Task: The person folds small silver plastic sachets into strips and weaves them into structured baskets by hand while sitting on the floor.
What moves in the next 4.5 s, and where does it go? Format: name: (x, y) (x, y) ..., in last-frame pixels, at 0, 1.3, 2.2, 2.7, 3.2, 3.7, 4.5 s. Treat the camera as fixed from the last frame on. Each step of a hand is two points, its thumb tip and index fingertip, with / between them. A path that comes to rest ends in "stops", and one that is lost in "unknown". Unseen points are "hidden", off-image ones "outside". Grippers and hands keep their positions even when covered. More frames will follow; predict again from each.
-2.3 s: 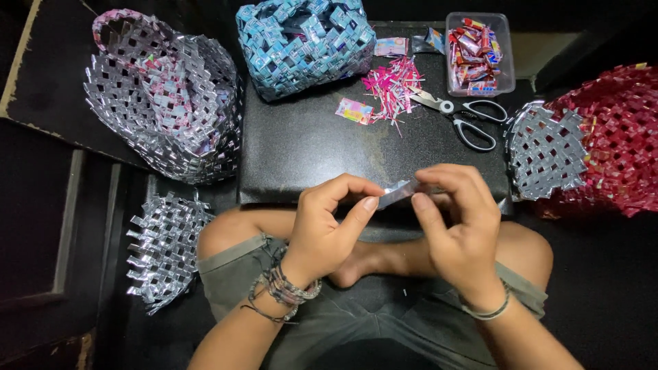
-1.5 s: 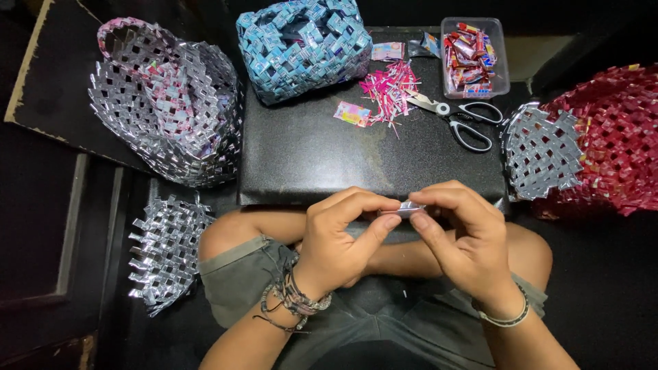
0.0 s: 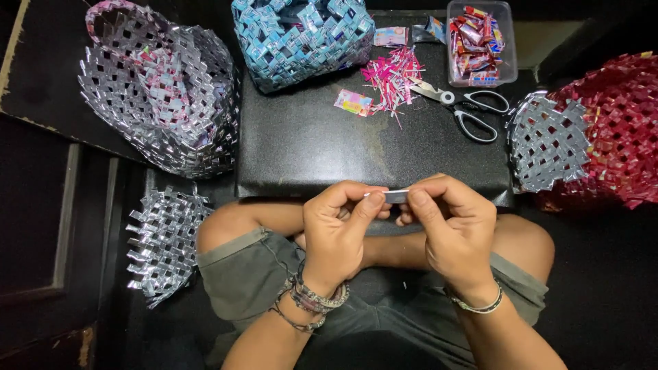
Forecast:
folded silver sachet strip: (394, 195) (378, 191) (393, 186) (390, 204) (400, 209) (396, 214) (410, 209)
left hand: (381, 193)/(388, 192) (387, 195)/(398, 205) (388, 199)/(396, 199) (386, 206)/(391, 191) (389, 210)/(392, 201) (386, 211)/(387, 213) (401, 212)/(398, 216)
right hand: (414, 189)/(403, 199) (393, 209)/(385, 226) (398, 210)/(379, 222) (406, 213)/(408, 201) (413, 217)/(418, 210) (405, 221)/(402, 217) (420, 207)/(420, 220)

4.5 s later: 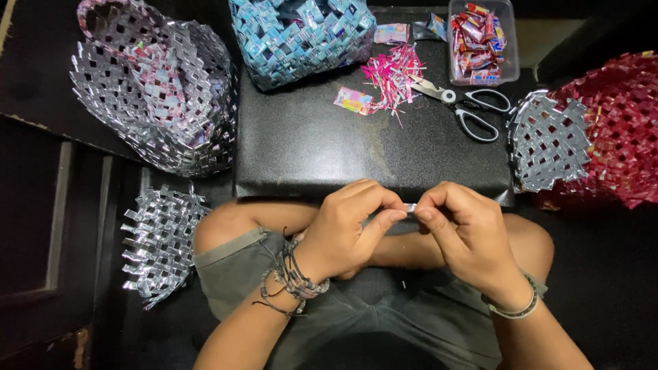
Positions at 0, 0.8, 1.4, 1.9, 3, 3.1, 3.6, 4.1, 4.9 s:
folded silver sachet strip: (409, 208) (396, 200) (398, 186) (399, 186) (399, 209) (400, 210) (389, 208) (391, 210) (394, 202)
left hand: (401, 211)/(398, 215) (402, 206)/(397, 186) (381, 187)/(392, 192) (406, 217)/(398, 189) (391, 209)/(394, 204) (391, 211)/(393, 211) (381, 206)/(378, 212) (381, 209)/(376, 215) (382, 204)/(384, 207)
right hand: (420, 206)/(419, 219) (413, 204)/(422, 194) (430, 179)/(417, 179) (413, 199)/(414, 185) (413, 205)/(406, 213) (416, 205)/(409, 213) (399, 208)/(398, 212) (400, 216)/(406, 224) (406, 205)/(401, 213)

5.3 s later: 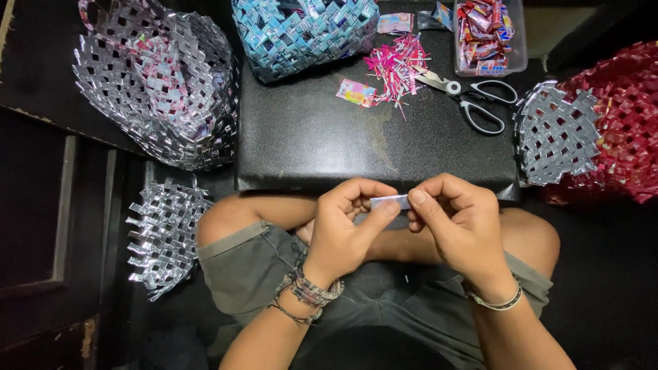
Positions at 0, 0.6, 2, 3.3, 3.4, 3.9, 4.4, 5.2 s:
folded silver sachet strip: (391, 202) (392, 202) (375, 195) (409, 181) (410, 179) (401, 192) (397, 205) (387, 204)
left hand: (401, 207)/(397, 195) (381, 199)/(383, 202) (361, 168)/(386, 180) (370, 180)/(404, 181) (406, 205)/(402, 179) (386, 193)/(393, 190) (387, 209)/(391, 205) (384, 203)/(377, 210)
right hand: (416, 193)/(409, 206) (405, 197)/(401, 206) (381, 206)/(374, 219) (413, 195)/(396, 203) (410, 193)/(390, 200) (401, 198)/(406, 174) (408, 209)/(411, 204) (398, 207)/(395, 211)

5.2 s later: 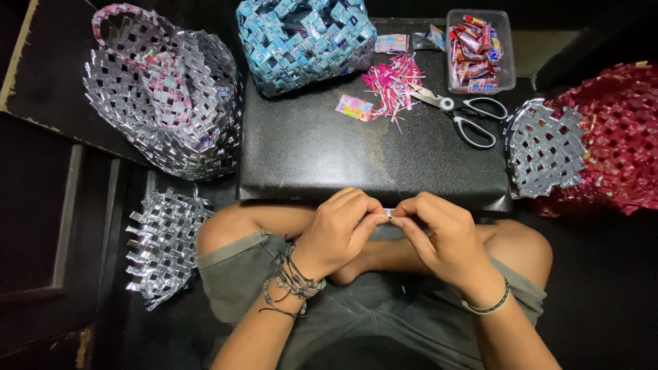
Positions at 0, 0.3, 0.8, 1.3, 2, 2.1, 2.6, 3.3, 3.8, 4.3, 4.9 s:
folded silver sachet strip: (389, 213) (391, 209) (399, 200) (390, 186) (377, 205) (373, 203) (375, 158) (311, 11) hidden hidden hidden
left hand: (386, 211)/(379, 218) (383, 208)/(380, 214) (396, 200)/(398, 201) (377, 188)/(400, 181) (369, 184)/(392, 193) (361, 181)/(388, 195) (282, 114)/(305, 123) (285, 107)/(293, 116) (282, 111)/(289, 119) (255, 82)/(300, 62) (396, 164)/(374, 118)
right hand: (398, 216)/(396, 219) (400, 216)/(399, 221) (407, 201)/(405, 199) (397, 197)/(405, 195) (381, 208)/(373, 228) (383, 208)/(374, 227) (387, 173)/(374, 189) (316, 18)/(327, 40) outside/(312, 17) (274, 111)/(265, 60) (465, 101)/(459, 117)

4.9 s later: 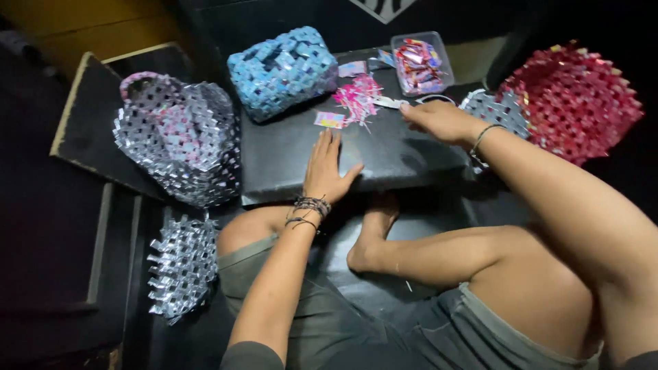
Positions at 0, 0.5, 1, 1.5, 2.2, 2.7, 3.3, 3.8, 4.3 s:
small silver woven basket: (496, 115) (496, 115) (496, 115) (492, 146) (502, 154) (474, 113) (483, 102) stops
red woven basket: (571, 103) (571, 103) (571, 103) (571, 103) (571, 103) (609, 109) (598, 131) (584, 139) (573, 141)
stack of pink Klin sachets: hidden hidden (617, 104) (617, 104) (617, 104) (617, 104) (617, 104) (549, 141) (538, 146)
left hand: (363, 168)/(339, 136) (377, 169)/(367, 150) (457, 143)/(464, 119) (475, 169)/(483, 156) (499, 169)/(493, 169) (474, 126)/(471, 126) (503, 158)/(541, 133) (508, 158)/(503, 144) (509, 158)/(505, 143)
right hand: (399, 108)/(405, 124) (470, 130)/(473, 134) (541, 149)/(544, 161) (509, 167)/(526, 168) (536, 131)/(535, 130) (555, 99)/(561, 91) (516, 158)/(511, 165) (517, 173)/(523, 151) (507, 186)/(508, 167)

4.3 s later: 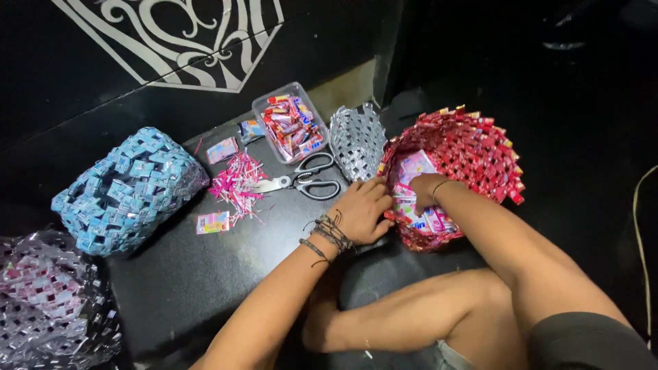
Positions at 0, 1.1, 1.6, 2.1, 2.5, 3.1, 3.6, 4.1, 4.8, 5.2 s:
red woven basket: (448, 175) (331, 288) stops
stack of pink Klin sachets: (416, 197) (268, 269) outside outside outside outside outside outside outside outside
single pink Klin sachet: hidden hidden hidden hidden hidden hidden (148, 344) (149, 316) (132, 311) (125, 312)
left hand: (392, 223)/(383, 207) (256, 240)/(242, 204) (217, 269)/(207, 266) (192, 268)/(181, 261) (182, 282)/(166, 274) (131, 326)/(115, 316) (116, 331)/(98, 322) (76, 365)/(50, 367) outside outside
right hand: (418, 214)/(414, 192) (327, 179)/(322, 161) (226, 262)/(228, 221) (212, 259)/(212, 221) (188, 279)/(188, 251) (140, 294)/(143, 283) (147, 331)/(155, 317) (155, 299)/(162, 298) (146, 308)/(158, 290) (134, 307)/(147, 283)

